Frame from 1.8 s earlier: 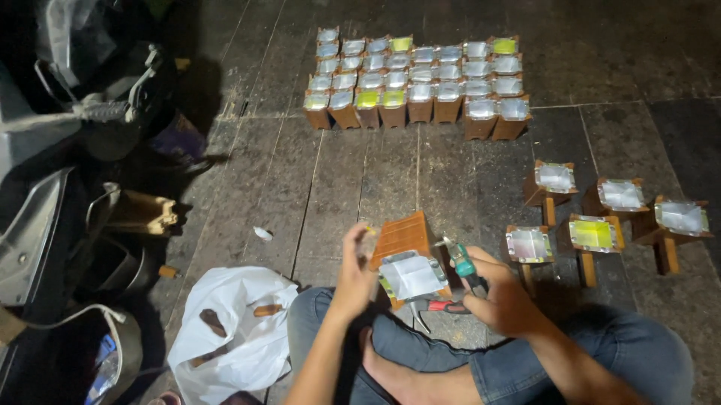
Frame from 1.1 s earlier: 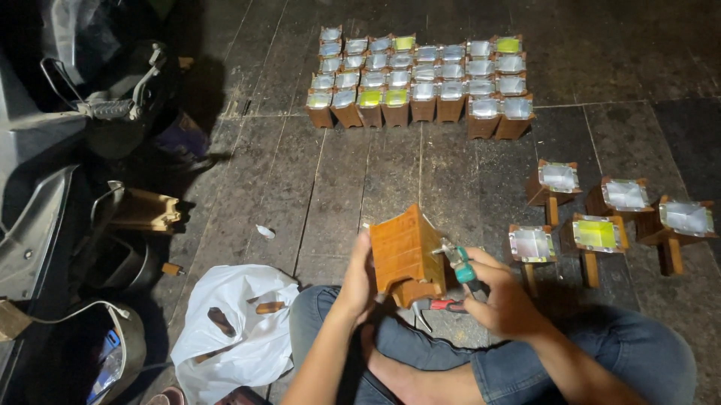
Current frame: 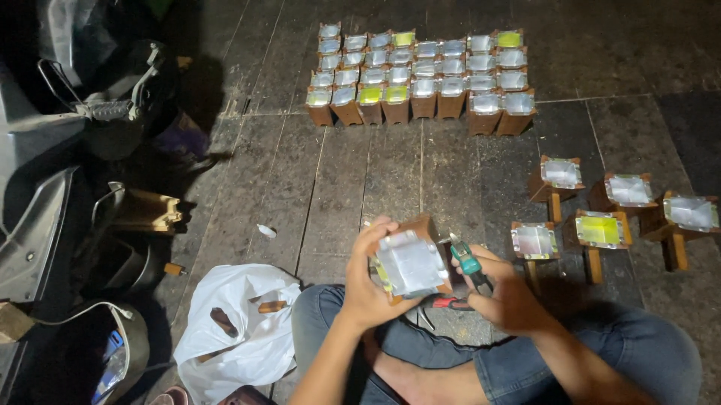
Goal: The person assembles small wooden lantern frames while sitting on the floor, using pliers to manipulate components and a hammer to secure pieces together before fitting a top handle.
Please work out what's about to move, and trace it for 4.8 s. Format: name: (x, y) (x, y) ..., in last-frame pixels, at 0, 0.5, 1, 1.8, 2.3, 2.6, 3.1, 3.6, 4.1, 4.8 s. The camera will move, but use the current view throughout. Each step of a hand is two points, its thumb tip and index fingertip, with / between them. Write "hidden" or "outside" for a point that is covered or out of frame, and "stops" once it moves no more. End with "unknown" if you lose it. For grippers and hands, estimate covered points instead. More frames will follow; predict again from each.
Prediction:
wooden lantern box with silver lining: (410, 261) (412, 254) (412, 255) (406, 266) (381, 219) (384, 230) (383, 222) stops
green-handled pliers: (466, 261) (463, 260) (462, 261) (475, 258) (495, 236) (493, 241) (458, 262) (441, 277) (469, 323) (478, 334)
small wooden handle: hidden hidden hidden hidden (457, 255) (457, 255) (457, 255) (457, 255) (457, 255) (442, 265)
left hand: (426, 293)/(388, 229) (374, 234)/(417, 249) (428, 293)/(386, 240) (383, 239)/(412, 242) (376, 198)/(381, 218) (385, 213)/(392, 226) (419, 236)/(413, 220) (413, 258)/(411, 254) (367, 258)/(364, 257) (384, 262)/(374, 265)
right hand: (473, 297)/(486, 292) (474, 292)/(480, 295) (472, 298)/(480, 295) (471, 295)/(476, 291) (471, 266)/(475, 256) (482, 262)/(486, 253) (458, 287)/(462, 277) (445, 311)/(440, 292) (465, 341)/(477, 326) (439, 273)/(439, 261)

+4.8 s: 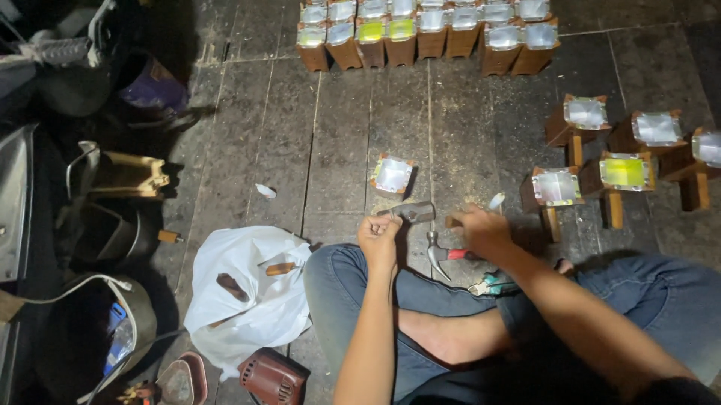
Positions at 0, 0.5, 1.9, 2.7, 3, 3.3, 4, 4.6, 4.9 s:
small wooden handle: (456, 219) (453, 224) (464, 208) (462, 221) (462, 226) (466, 232) (458, 226) stops
small white glue bottle: (496, 201) (496, 201) (496, 201) (496, 201) (496, 201) (495, 204) (487, 218) (485, 236) (481, 236)
left hand: (399, 220)/(388, 223) (424, 223)/(418, 213) (461, 220)/(455, 208) (466, 230)/(461, 222) (463, 235)/(461, 226) (464, 239)/(462, 231) (458, 233)/(454, 226) stops
right hand: (453, 227)/(453, 215) (446, 235)/(443, 216) (456, 216)/(465, 203) (501, 219)/(515, 213) (488, 213)/(505, 202) (485, 212)/(491, 200) (482, 226)/(487, 212) (484, 244)/(480, 233) (483, 243)/(478, 235)

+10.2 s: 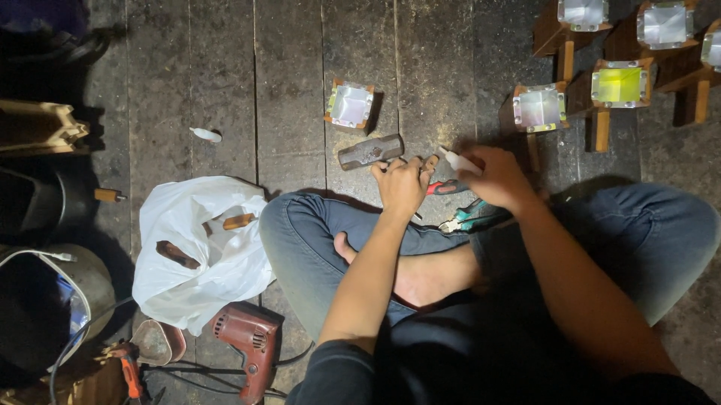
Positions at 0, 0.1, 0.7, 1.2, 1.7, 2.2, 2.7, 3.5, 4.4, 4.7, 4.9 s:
small wooden handle: (430, 163) (431, 164) (429, 161) (428, 161) (429, 161) (431, 158) (428, 159) (409, 146) (421, 165) (435, 166) (436, 169)
small white glue bottle: (461, 162) (461, 161) (462, 171) (460, 174) (460, 174) (464, 159) (448, 120) (441, 99) stops
left hand: (425, 175)/(419, 168) (425, 175)/(420, 168) (422, 172)/(421, 165) (422, 171)/(421, 166) (423, 170)/(421, 164) (424, 168)/(423, 163) (428, 166)/(421, 169) (418, 151)/(406, 161) (433, 164)/(424, 163) (429, 176)/(427, 165) (428, 178)/(425, 169)
right hand: (452, 174)/(460, 162) (452, 174)/(459, 160) (458, 179)/(462, 170) (455, 182)/(457, 172) (458, 182)/(457, 172) (457, 167)/(462, 158) (440, 128)/(449, 115) (444, 123)/(447, 120) (467, 158)/(465, 157) (461, 166)/(460, 161) (454, 170)/(451, 165)

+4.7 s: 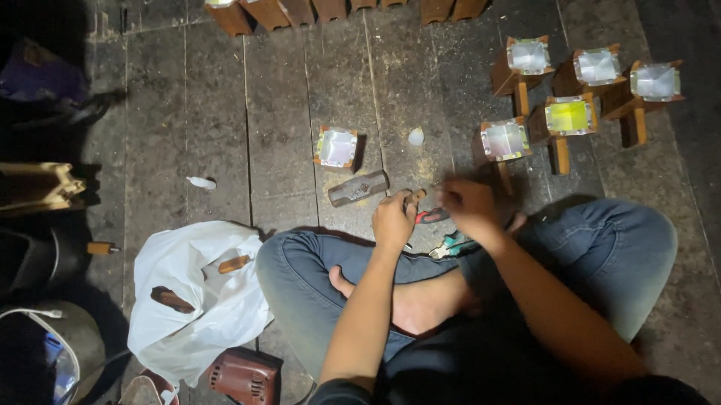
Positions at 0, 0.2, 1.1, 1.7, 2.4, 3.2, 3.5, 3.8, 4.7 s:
small wooden handle: (416, 197) (417, 199) (417, 200) (412, 201) (397, 185) (414, 194) (415, 198) stops
claw hammer with red and black grip: (425, 217) (425, 217) (425, 217) (425, 217) (416, 220) (455, 185) (443, 194) (447, 194) (466, 177)
left hand: (412, 207)/(409, 197) (411, 209)/(407, 200) (408, 209)/(406, 200) (410, 208)/(408, 206) (404, 194)/(394, 195) (420, 206)/(410, 204) (419, 206)/(410, 205) (419, 206)/(410, 205) (412, 207)/(404, 203)
right hand: (439, 195)/(438, 191) (434, 199)/(430, 195) (431, 200)/(432, 205) (421, 212)/(423, 209) (438, 229)/(430, 216) (468, 201)/(465, 188) (458, 213)/(456, 197) (459, 212)/(460, 194) (477, 190)/(479, 178)

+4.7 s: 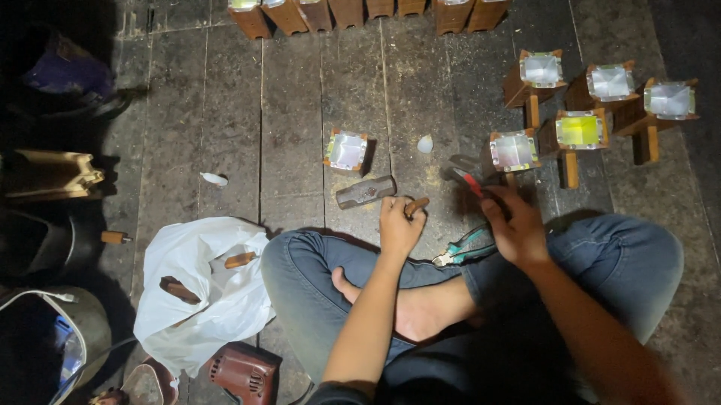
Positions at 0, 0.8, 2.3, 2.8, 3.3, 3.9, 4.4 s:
small wooden handle: (417, 206) (420, 199) (422, 203) (420, 206) (421, 202) (402, 190) (389, 185)
claw hammer with red and black grip: (473, 185) (462, 203) (454, 207) (451, 212) (465, 204) (508, 189) (452, 216)
left hand: (418, 212)/(410, 209) (423, 207)/(418, 198) (428, 209)/(417, 211) (426, 209)/(418, 212) (426, 208)/(416, 210) (402, 192)/(394, 189) (391, 191)/(378, 189)
right hand: (483, 199)/(486, 186) (468, 226)/(474, 203) (458, 229)/(461, 214) (456, 236)/(459, 233) (467, 222)/(473, 199) (504, 210)/(509, 189) (453, 240)/(461, 230)

